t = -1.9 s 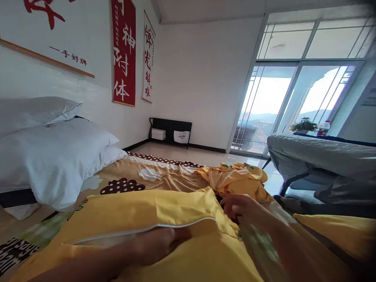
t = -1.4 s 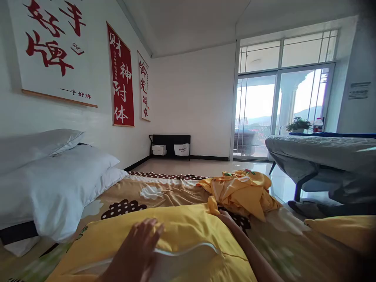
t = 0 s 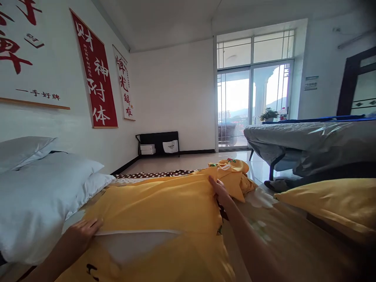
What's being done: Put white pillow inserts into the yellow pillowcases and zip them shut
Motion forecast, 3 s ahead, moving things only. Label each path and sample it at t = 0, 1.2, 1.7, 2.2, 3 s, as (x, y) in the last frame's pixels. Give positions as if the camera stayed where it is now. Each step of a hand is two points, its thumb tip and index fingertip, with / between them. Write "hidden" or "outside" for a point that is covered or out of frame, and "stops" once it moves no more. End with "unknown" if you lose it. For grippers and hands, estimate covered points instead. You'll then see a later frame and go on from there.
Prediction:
yellow pillowcase with white pillow insert: (150, 229) (159, 230) (152, 231) (154, 236) (153, 231)
left hand: (91, 227)/(104, 225) (117, 206)/(117, 209) (118, 217)/(119, 215) (119, 221)/(119, 221) (115, 252)/(126, 252)
right hand: (209, 176)/(210, 180) (202, 196)/(201, 201) unknown

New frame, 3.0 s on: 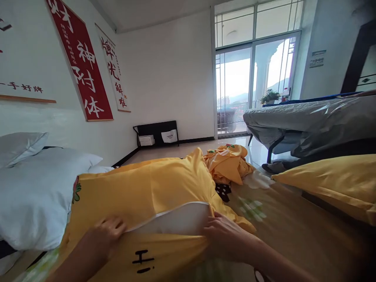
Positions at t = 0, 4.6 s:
yellow pillowcase with white pillow insert: (150, 218) (163, 219)
left hand: (113, 239)/(124, 238) (167, 200)/(160, 208)
right hand: (207, 248)/(207, 243) (226, 195)/(228, 205)

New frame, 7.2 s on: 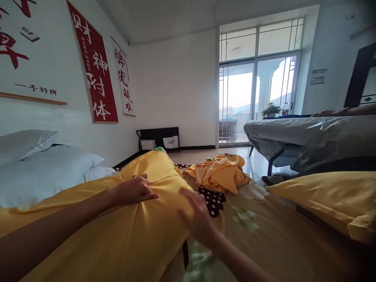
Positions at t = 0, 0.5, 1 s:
yellow pillowcase with white pillow insert: (117, 219) (163, 220) (145, 235)
left hand: (159, 198)/(144, 205) (164, 215)/(147, 220) (176, 230)/(175, 232)
right hand: (177, 214)/(174, 201) (210, 185)/(210, 198) (203, 206)/(202, 204)

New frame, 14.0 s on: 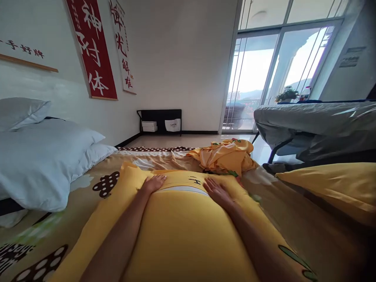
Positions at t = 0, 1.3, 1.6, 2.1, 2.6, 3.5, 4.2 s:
yellow pillowcase with white pillow insert: (183, 227) (178, 215) (178, 214) (179, 216) (179, 215) (178, 216) (171, 216)
right hand: (206, 173)/(205, 168) (136, 185)/(136, 187) (135, 187)/(132, 189) (136, 187)/(136, 191) (137, 185)/(138, 189) (134, 185)/(134, 188) (133, 185)/(132, 187)

